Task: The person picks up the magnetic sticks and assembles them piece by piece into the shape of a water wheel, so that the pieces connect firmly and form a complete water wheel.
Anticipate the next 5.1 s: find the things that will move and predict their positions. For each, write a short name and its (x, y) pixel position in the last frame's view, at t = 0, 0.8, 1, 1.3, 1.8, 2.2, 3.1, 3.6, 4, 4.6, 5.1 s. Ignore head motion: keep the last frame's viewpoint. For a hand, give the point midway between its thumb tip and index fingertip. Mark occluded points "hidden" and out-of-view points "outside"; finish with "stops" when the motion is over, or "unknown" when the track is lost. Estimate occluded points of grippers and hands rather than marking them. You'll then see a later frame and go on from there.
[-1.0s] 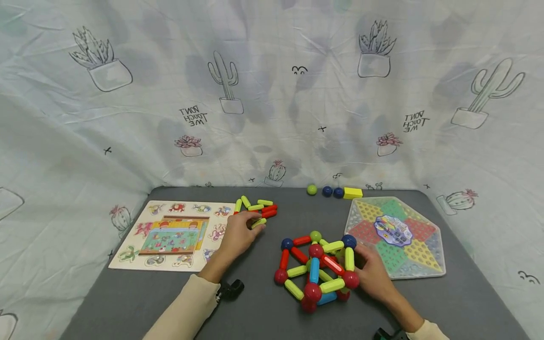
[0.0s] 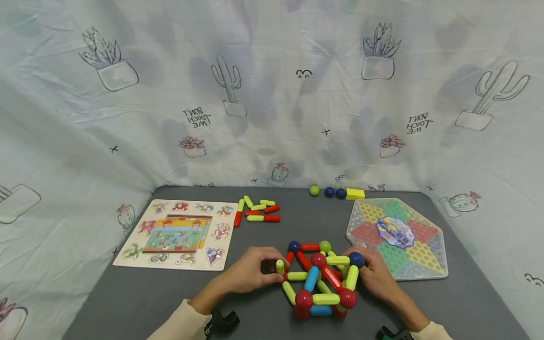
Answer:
magnetic stick-and-ball wheel structure: (320, 278) (323, 274) (322, 274) (323, 274) (323, 274) (325, 276) (326, 284) (326, 283) (317, 287) stops
lime green magnetic stick: (280, 268) (288, 244) (288, 244) (288, 244) (288, 244) (290, 247) (293, 255) (292, 258) (279, 268) stops
dark blue magnetic ball: (341, 194) (341, 194) (341, 194) (341, 194) (340, 193) (314, 223) (296, 243) (289, 254) stops
red magnetic stick: (272, 219) (272, 219) (272, 219) (272, 219) (272, 219) (272, 219) (272, 219) (272, 219) (272, 219) (270, 215) (270, 263)
left hand: (284, 276) (290, 251) (290, 252) (290, 252) (291, 253) (292, 254) (295, 262) (285, 257) (268, 218) (270, 218) (266, 258)
right hand: (345, 262) (354, 228) (350, 202) (343, 188) (336, 196) (317, 222) (301, 238) (336, 254) (326, 256) (321, 259) (320, 259)

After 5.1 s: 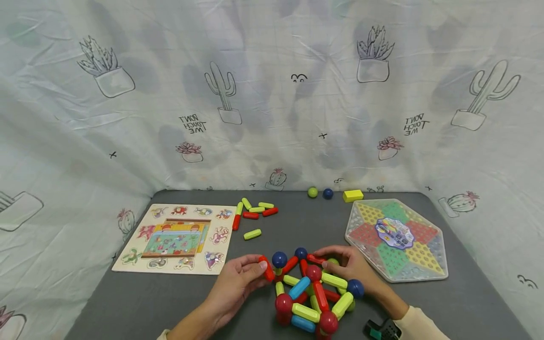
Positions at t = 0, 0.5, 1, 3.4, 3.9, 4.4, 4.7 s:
magnetic stick-and-ball wheel structure: (316, 291) (317, 291) (316, 290) (313, 268) stops
red magnetic stick: (266, 268) (283, 283) (297, 283) stops
lime green magnetic stick: (252, 234) (252, 234) (252, 234) (252, 234) (252, 234) (251, 229) (272, 236)
left hand: (265, 261) (284, 280) (273, 268) (261, 255) (253, 233) (252, 233) (272, 239)
right hand: (319, 261) (319, 261) (330, 262) (327, 251) stops

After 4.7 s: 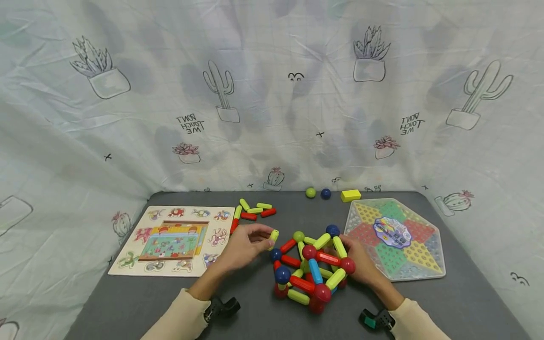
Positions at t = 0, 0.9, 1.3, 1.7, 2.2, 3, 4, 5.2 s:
magnetic stick-and-ball wheel structure: (311, 268) (312, 269) (311, 270) (308, 271) (300, 260) (298, 240) stops
dark blue magnetic ball: (282, 275) (282, 275) (281, 279) (272, 272) (263, 243) (260, 252) (262, 253) hidden
red magnetic stick: (302, 284) (302, 284) (302, 289) (290, 284) (272, 258) (271, 266) (274, 264) hidden
lime green magnetic stick: (273, 238) (297, 265) (296, 267) (290, 263) (281, 241) (278, 252) (280, 254) hidden
left hand: (271, 240) (296, 262) (278, 268) (274, 281) (263, 263) (268, 226) (279, 238) (235, 232)

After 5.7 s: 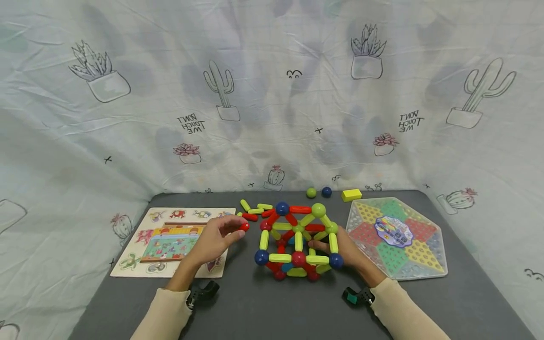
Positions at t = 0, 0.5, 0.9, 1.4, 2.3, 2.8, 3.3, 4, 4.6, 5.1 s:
red magnetic stick: (244, 227) (303, 244) (313, 253) stops
lime green magnetic stick: (239, 215) (239, 215) (239, 215) (239, 215) (239, 215) (238, 234) (246, 238) (283, 251) stops
left hand: (244, 232) (302, 248) (319, 256) (303, 252) (232, 221) (238, 233) (247, 240) (283, 252) (267, 230) (271, 244)

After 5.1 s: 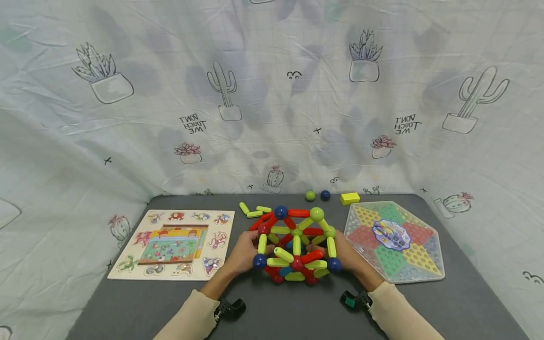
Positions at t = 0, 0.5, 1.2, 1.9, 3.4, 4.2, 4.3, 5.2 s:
dark blue magnetic ball: (326, 195) (326, 195) (326, 195) (330, 194) (268, 247) stops
lime green magnetic ball: (310, 195) (310, 195) (310, 195) (310, 195) (310, 195) (310, 195) (310, 195) (322, 192)
right hand: (308, 247) (329, 206) (322, 192) (330, 193) (329, 224) (321, 193) (318, 192) (322, 193)

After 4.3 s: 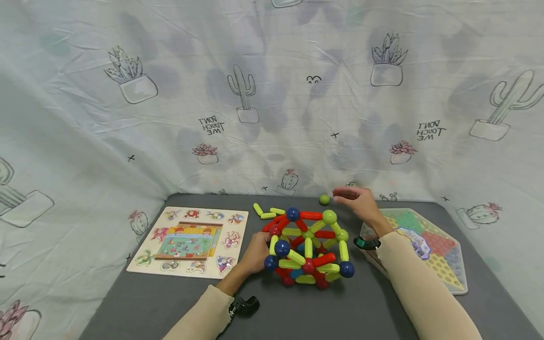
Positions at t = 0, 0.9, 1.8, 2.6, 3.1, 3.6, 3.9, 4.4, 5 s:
lime green magnetic ball: (324, 199) (338, 196) (342, 254) (341, 254) (341, 254) (341, 254) (341, 254) (341, 254) hidden
red magnetic stick: (269, 227) (269, 227) (269, 227) (269, 227) (269, 226) (265, 231) (272, 244) (277, 247) (283, 253)
left hand: (279, 251) (279, 252) (280, 252) (265, 219) (269, 227) (263, 228) (269, 242) (275, 249) (282, 256)
right hand: (333, 196) (338, 197) (347, 247) unknown

